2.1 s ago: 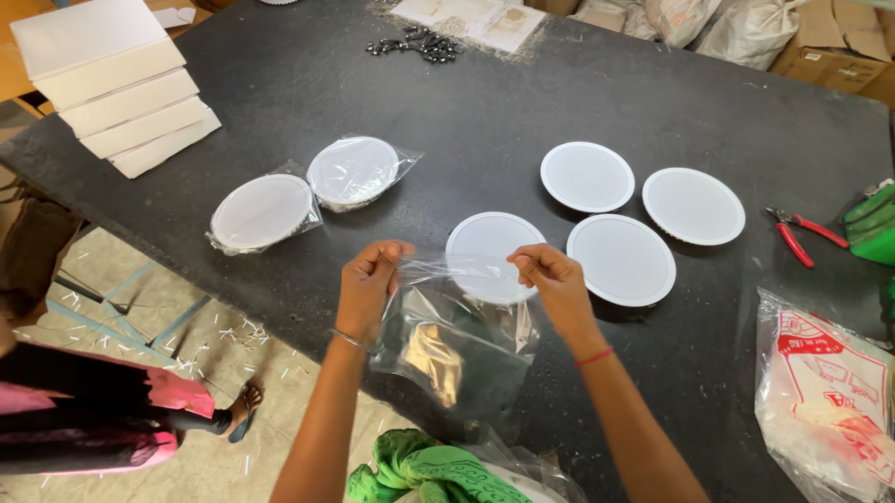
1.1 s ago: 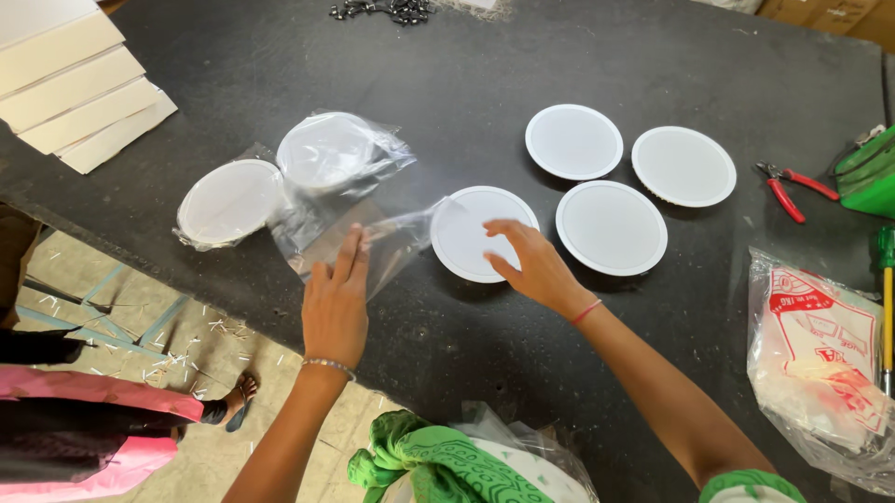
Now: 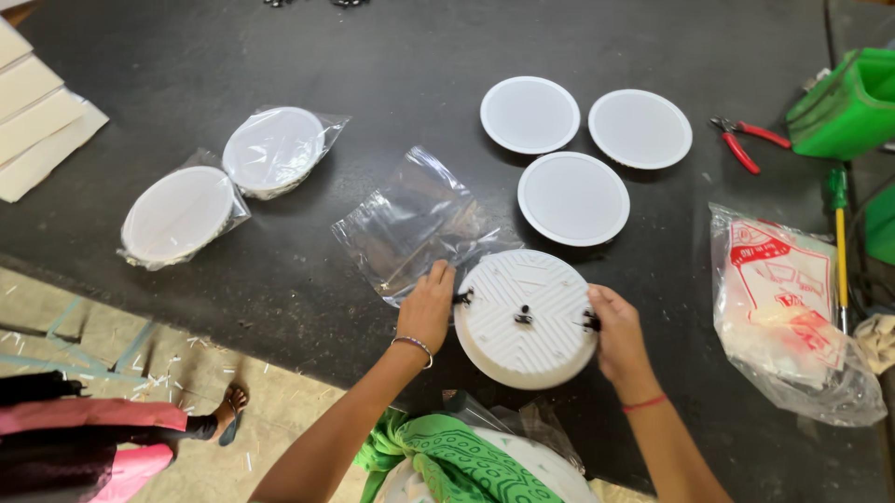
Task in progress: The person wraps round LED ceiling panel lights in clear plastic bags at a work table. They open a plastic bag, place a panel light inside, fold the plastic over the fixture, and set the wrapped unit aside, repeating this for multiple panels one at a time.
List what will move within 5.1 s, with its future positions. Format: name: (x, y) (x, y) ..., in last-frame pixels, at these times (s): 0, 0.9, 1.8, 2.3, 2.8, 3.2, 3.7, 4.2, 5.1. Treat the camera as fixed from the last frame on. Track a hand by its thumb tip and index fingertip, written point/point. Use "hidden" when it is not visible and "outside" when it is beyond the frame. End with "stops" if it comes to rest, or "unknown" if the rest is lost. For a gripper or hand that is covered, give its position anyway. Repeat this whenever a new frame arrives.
round white LED panel light: (527, 319) (461, 305) (461, 259) (448, 244) (492, 250) (490, 372) (490, 382) stops
clear plastic bag: (417, 228) (365, 269) (448, 252) (446, 251) (493, 250) (489, 355) (491, 370) (496, 375) (490, 378)
left hand: (443, 308)/(448, 272) (488, 246)/(481, 238) (469, 330)/(473, 328) (426, 330)/(426, 279) (431, 245)/(433, 245) (433, 286)/(438, 294) (468, 308)/(466, 298) (494, 346)/(492, 318) (481, 344)/(486, 324)
right hand: (594, 293)/(578, 290) (518, 310)/(506, 300) (505, 288)/(503, 272) (489, 266)/(483, 249) (596, 248)/(581, 242) (526, 322)/(506, 312) (495, 315)/(496, 329) (504, 310)/(493, 322) (509, 312)/(509, 325)

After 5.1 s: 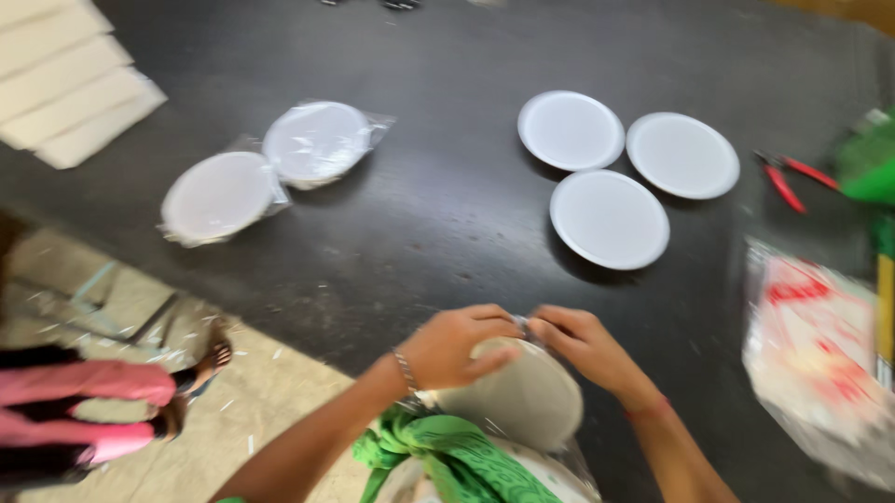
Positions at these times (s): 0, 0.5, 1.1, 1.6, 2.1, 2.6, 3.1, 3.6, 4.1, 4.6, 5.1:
round white LED panel light: (512, 394) (464, 305) (306, 130) (320, 137) stops
clear plastic bag: (512, 391) (470, 310) (310, 131) (322, 135) stops
clear plastic bag: hidden hidden (514, 437) (519, 381) (496, 327) (462, 350) (476, 341) (464, 340) (435, 174) (464, 234) (487, 260)
left hand: (508, 355)/(514, 336) (431, 253)/(424, 258) (308, 126)/(319, 94) (472, 223)/(468, 179) (452, 239)/(459, 226) (494, 264)/(489, 241) (439, 241)/(440, 255) (427, 232)/(399, 243) (379, 245)/(403, 198) (460, 307)/(481, 273) (477, 313)/(500, 271)
right hand: (536, 326)/(534, 339) (621, 310)/(593, 308) (550, 465)/(544, 438) (586, 344)/(583, 330) (560, 306)/(566, 296) (503, 275)/(510, 266) (540, 265)/(535, 270) (518, 258)/(520, 261) (524, 223)/(503, 194) (577, 276)/(566, 256) (635, 256)/(629, 235)

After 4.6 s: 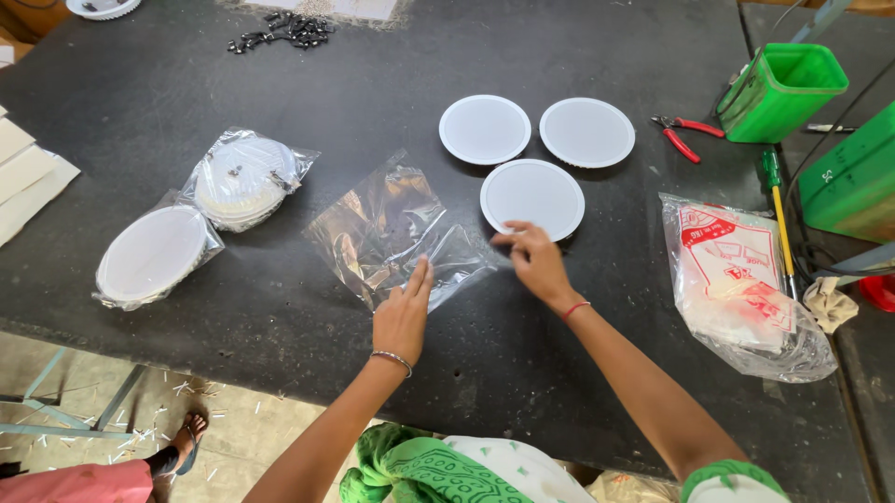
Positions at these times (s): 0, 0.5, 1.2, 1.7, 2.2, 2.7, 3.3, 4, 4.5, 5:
round white LED panel light: (531, 200) (540, 194) (503, 308) (430, 303) (391, 282) (383, 283) (427, 309) (469, 383) (477, 386) (467, 386)
clear plastic bag: (399, 238) (429, 262) (406, 280) (378, 279) (362, 276) (349, 291) (395, 283) (441, 365) (457, 364) (454, 368)
left hand: (409, 307)/(423, 271) (428, 310)/(439, 266) (463, 347)/(474, 290) (429, 366)/(452, 304) (396, 358)/(407, 306) (378, 363)/(366, 304) (375, 277)/(379, 287) (425, 299)/(425, 302) (477, 322)/(462, 303) (463, 325)/(454, 295)
right hand: (510, 256)/(496, 239) (556, 225)/(547, 207) (559, 304)/(547, 301) (478, 307)/(469, 297) (436, 293)/(435, 283) (426, 288)/(428, 274) (570, 247)/(574, 224) (481, 336)/(473, 328) (485, 316)/(477, 323) (475, 314)/(481, 334)

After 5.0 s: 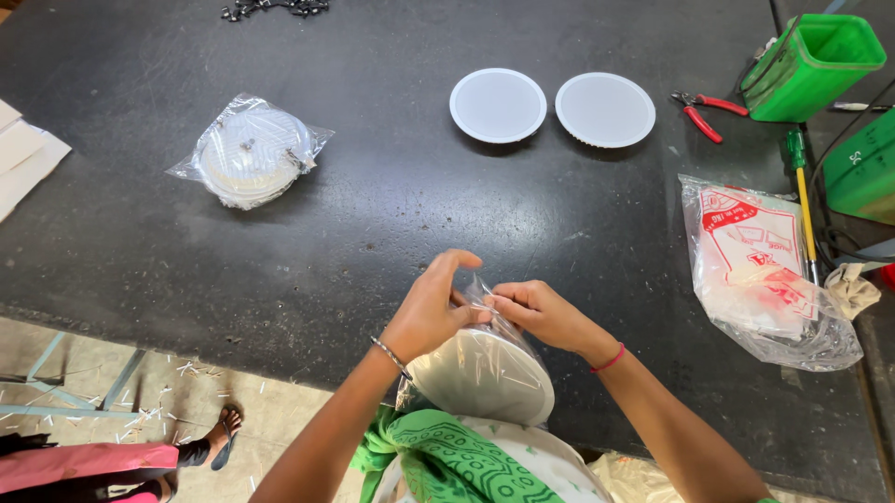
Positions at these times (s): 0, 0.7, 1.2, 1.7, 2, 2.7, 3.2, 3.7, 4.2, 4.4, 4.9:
round white LED panel light: (484, 374) (479, 354) (257, 264) hidden hidden hidden hidden hidden hidden hidden hidden
clear plastic bag: (484, 363) (480, 357) (264, 269) (241, 263) (226, 258) stops
clear plastic bag: hidden hidden hidden hidden hidden hidden hidden hidden (797, 321) (807, 334) outside
left hand: (483, 314)/(473, 282) (461, 300)/(463, 293) (205, 228)/(199, 227) unknown
right hand: (493, 302)/(499, 322) (508, 282)/(497, 293) (534, 331)/(522, 335) (733, 340)/(729, 332) (749, 308)/(759, 296) (784, 294)/(780, 290) (787, 294)/(770, 302) (788, 325)/(789, 313) (789, 334)/(789, 327) (799, 360)/(800, 357) outside

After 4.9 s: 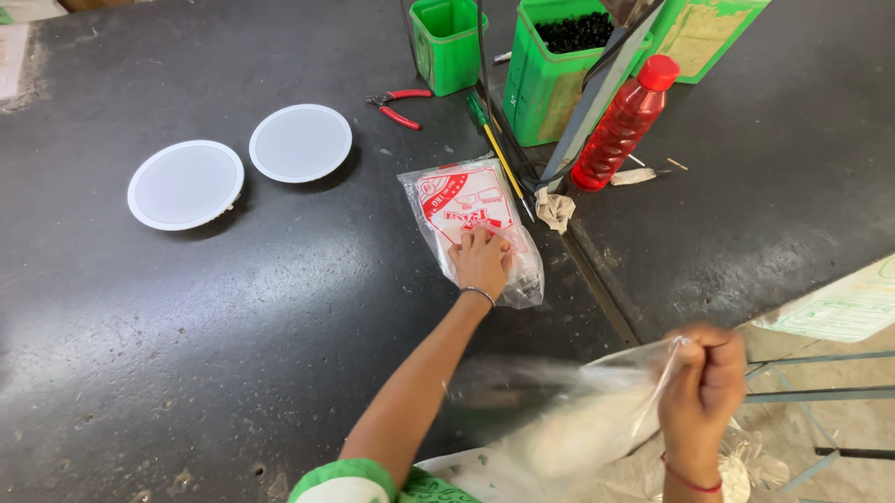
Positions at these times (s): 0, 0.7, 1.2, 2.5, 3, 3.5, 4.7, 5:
round white LED panel light: (185, 184) (185, 184) (185, 184) (185, 184) (189, 176) (332, 299) (233, 390) (255, 382)
clear plastic bag: (566, 412) (317, 352) (194, 441) outside (10, 385) (62, 423) (56, 453) (74, 431)
left hand: (510, 256)/(506, 246) (225, 350)/(222, 336) (76, 381)/(73, 378) (1, 476)/outside (98, 408)/(85, 376) (160, 418)/(143, 357) (205, 435)/(201, 375) (208, 440)/(213, 373)
right hand: (672, 340)/(666, 342) (414, 292)/(419, 279) (235, 322)/(238, 310) (114, 332)/(73, 329) (177, 204)/(155, 187) (326, 255)/(314, 255) (262, 369)/(255, 361) (284, 365)/(277, 357)

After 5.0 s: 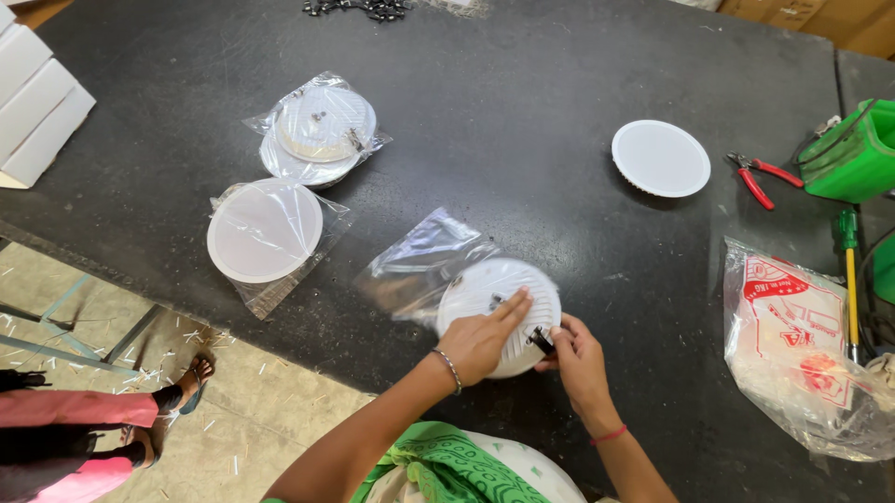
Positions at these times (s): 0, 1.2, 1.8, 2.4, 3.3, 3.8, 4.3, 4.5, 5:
round white LED panel light: (499, 316) (483, 289) (513, 389) (513, 404) (502, 402) (503, 406) (489, 375) (401, 301) hidden
clear plastic bag: (427, 268) (487, 296) (516, 363) (514, 390) (506, 392) (506, 402) (491, 378) (409, 313) hidden
left hand: (492, 343)/(527, 300) (489, 353)/(506, 326) (472, 301)/(476, 309) (501, 326)/(502, 320) (510, 346)/(497, 304) (499, 353)/(516, 351) (483, 324)/(470, 310) (367, 258)/(341, 261) unknown
right hand: (556, 329)/(546, 316) (532, 313)/(526, 302) (563, 338)/(542, 324) (530, 340)/(522, 342) (525, 340)/(521, 352) (526, 337)/(522, 348) (537, 316)/(522, 315) (575, 336)/(556, 333) (805, 437)/(812, 427)

